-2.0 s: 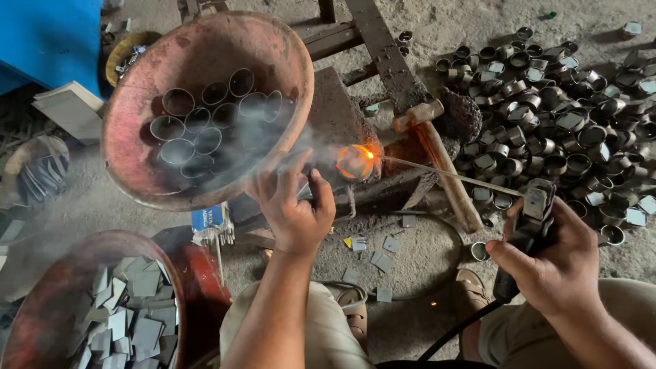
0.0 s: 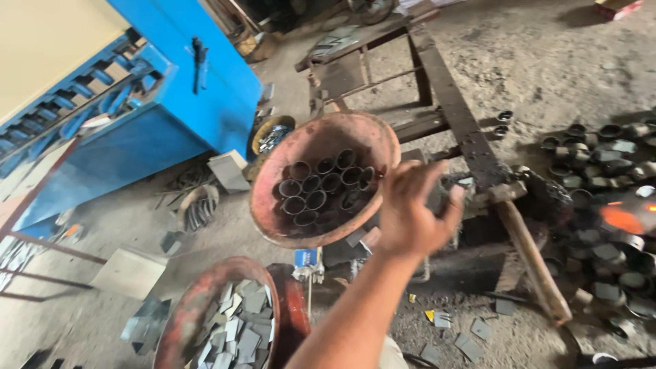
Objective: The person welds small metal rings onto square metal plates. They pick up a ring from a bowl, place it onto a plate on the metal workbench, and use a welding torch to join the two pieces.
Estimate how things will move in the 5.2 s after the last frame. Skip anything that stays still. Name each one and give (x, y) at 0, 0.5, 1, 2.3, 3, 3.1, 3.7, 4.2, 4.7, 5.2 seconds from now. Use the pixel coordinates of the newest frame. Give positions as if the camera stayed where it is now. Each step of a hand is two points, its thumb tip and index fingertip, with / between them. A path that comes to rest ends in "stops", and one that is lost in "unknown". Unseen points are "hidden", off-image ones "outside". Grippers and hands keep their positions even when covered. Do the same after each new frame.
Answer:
small metal ring: (294, 205) (314, 204) (324, 203) (423, 225) (420, 215) (420, 215) (418, 220) (426, 214) (427, 217) (427, 221)
left hand: (457, 196)/(450, 169) (280, 216)/(283, 214) (314, 215)/(315, 210) (422, 239)/(423, 234) (422, 233)/(424, 223) (422, 232)/(423, 222) (426, 233)/(423, 229) (427, 222)/(423, 218) (422, 221)/(419, 225) (421, 221)/(417, 219)

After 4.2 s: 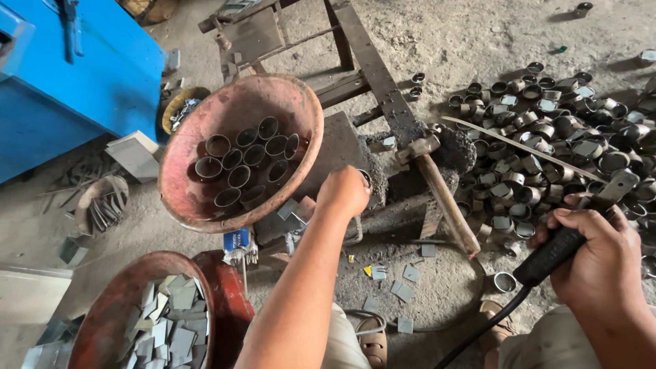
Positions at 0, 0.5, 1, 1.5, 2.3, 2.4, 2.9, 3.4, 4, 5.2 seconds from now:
welding electrode holder with rod: (571, 233) (577, 234) (575, 236) (573, 235) (568, 245) (570, 244) (571, 242) (554, 243) (507, 271) (495, 272)
small metal ring: (364, 180) (364, 184) (365, 187) (366, 191) stops
square metal plate: (304, 209) (304, 209) hidden hidden (310, 206) (310, 207) (329, 199) (360, 190) (360, 192) hidden
left hand: (367, 190)/(364, 187) (363, 190)/(361, 194) (362, 190)/(358, 189) (346, 206)/(357, 204) (314, 221)/(306, 209) (314, 219)/(304, 209) (331, 213)/(317, 206) (364, 206)/(346, 196) (365, 210)/(343, 186) (364, 212)/(356, 199)
right hand: (568, 215)/(573, 205) (573, 215)/(576, 201) (574, 215)/(575, 205) (570, 214)/(575, 202) (570, 222)/(570, 218) (573, 222)/(573, 217) (571, 220)/(571, 214) (532, 242)/(542, 225) (476, 279)/(499, 246) (465, 282)/(483, 255)

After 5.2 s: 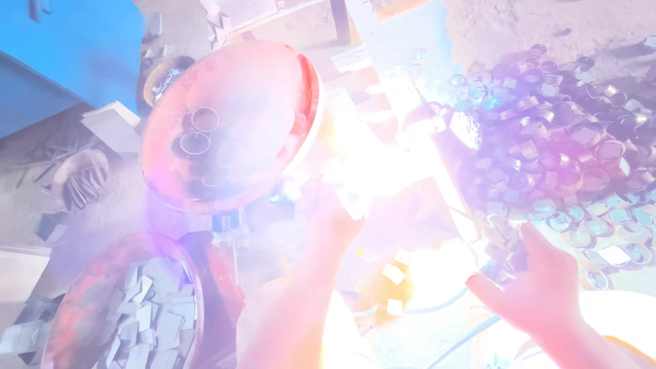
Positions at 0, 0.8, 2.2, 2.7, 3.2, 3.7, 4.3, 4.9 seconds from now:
welding electrode holder with rod: (502, 256) (521, 244) (458, 277) (451, 283) (445, 286) (569, 226) (570, 228) hidden
small metal ring: (366, 176) (366, 176) (366, 176) (366, 176) (365, 177) (364, 178) (374, 175) (546, 135)
square metal plate: hidden hidden (358, 176) (358, 176) (360, 175) (363, 174) (374, 170) (547, 133)
left hand: (365, 194)/(356, 181) (364, 194)/(353, 182) (314, 186)/(307, 167) (313, 186)/(307, 167) (311, 187)/(307, 169) (361, 194)/(345, 144) (372, 195)/(377, 142) (323, 121)/(317, 116)
right hand: (471, 266)/(490, 239) (479, 254)/(506, 234) (433, 286)/(449, 243) (428, 289)/(443, 255) (425, 292)/(438, 260) (590, 187)/(582, 181) (598, 195)/(589, 186) (583, 176)/(579, 171)

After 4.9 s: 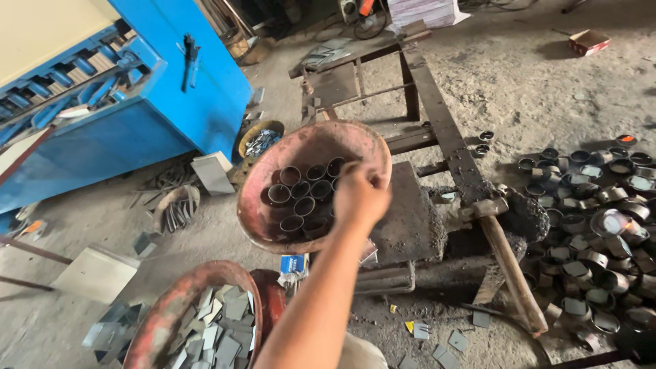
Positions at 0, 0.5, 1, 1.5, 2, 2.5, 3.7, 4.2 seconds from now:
welding electrode holder with rod: hidden hidden (588, 295) (605, 277) (588, 287) (578, 292) (556, 314) (552, 314)
small metal ring: (350, 184) (351, 188) (412, 253) (411, 240) stops
square metal plate: (356, 259) (356, 259) (356, 259) (358, 252) (359, 247) (386, 241) (407, 234) hidden
left hand: (381, 178)/(376, 172) (355, 204)/(346, 179) (407, 272)/(402, 250) (382, 252)/(376, 228) (360, 254)/(358, 237) (385, 254)/(374, 236) (407, 251)/(401, 238) (410, 250)/(404, 238)
right hand: (655, 273)/(651, 267) (654, 265)/(655, 262) (574, 265)/(587, 256) (572, 258)/(592, 242) (554, 288)/(576, 265) (542, 295)/(564, 266) (517, 327)/(554, 318) (516, 327)/(550, 286)

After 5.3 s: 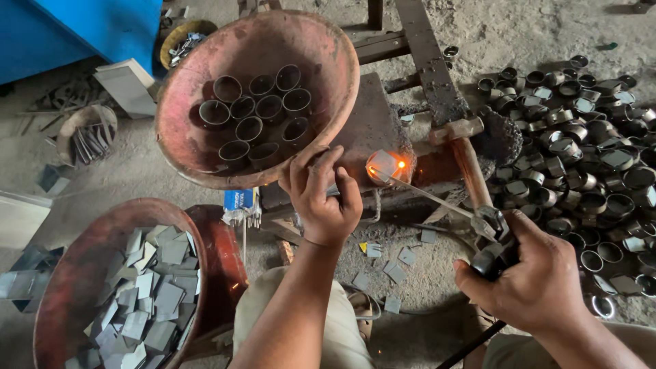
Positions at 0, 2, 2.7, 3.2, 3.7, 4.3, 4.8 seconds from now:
welding electrode holder with rod: (494, 246) hidden hidden (571, 220) (568, 202) (555, 200) (556, 206)
small metal ring: (384, 169) (475, 179) hidden hidden hidden hidden hidden
square metal plate: (383, 165) (471, 183) hidden hidden hidden hidden hidden
small metal ring: (214, 113) (214, 113) (224, 126) (313, 131) (386, 160) (390, 153) (390, 153)
square metal plate: hidden (329, 189) (329, 189) hidden hidden (324, 173) (323, 172)
left hand: (338, 170)/(340, 150) (467, 209)/(489, 158) (228, 150)/(229, 147) (304, 167)/(301, 147) (372, 185)/(373, 164) (327, 189)/(318, 169) (326, 185)/(315, 163)

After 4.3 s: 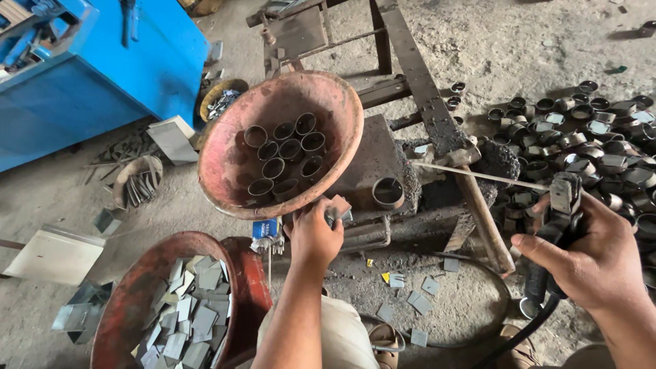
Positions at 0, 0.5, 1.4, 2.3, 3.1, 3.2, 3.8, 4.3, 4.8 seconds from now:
welding electrode holder with rod: (551, 234) (553, 239) (543, 246) (527, 254) (523, 253) (522, 253) (503, 263) (491, 265) (487, 263)
square metal plate: (337, 207) (336, 207) (383, 192) (385, 189) (389, 189) (389, 189) (393, 189) hidden hidden
left hand: (339, 223)/(331, 205) (339, 220)/(328, 200) (385, 211)/(372, 191) (386, 207)/(381, 196) (391, 217)/(384, 199) (388, 216)/(381, 195) (351, 205)/(352, 179) (348, 207)/(346, 181) (345, 205)/(346, 179)
right hand: (519, 243)/(541, 218) (522, 246)/(544, 222) (507, 261)/(531, 233) (496, 272)/(531, 262) (494, 272)/(533, 216) (492, 275)/(524, 234) (474, 280)/(498, 250) (458, 279)/(487, 249) (463, 285)/(485, 254)

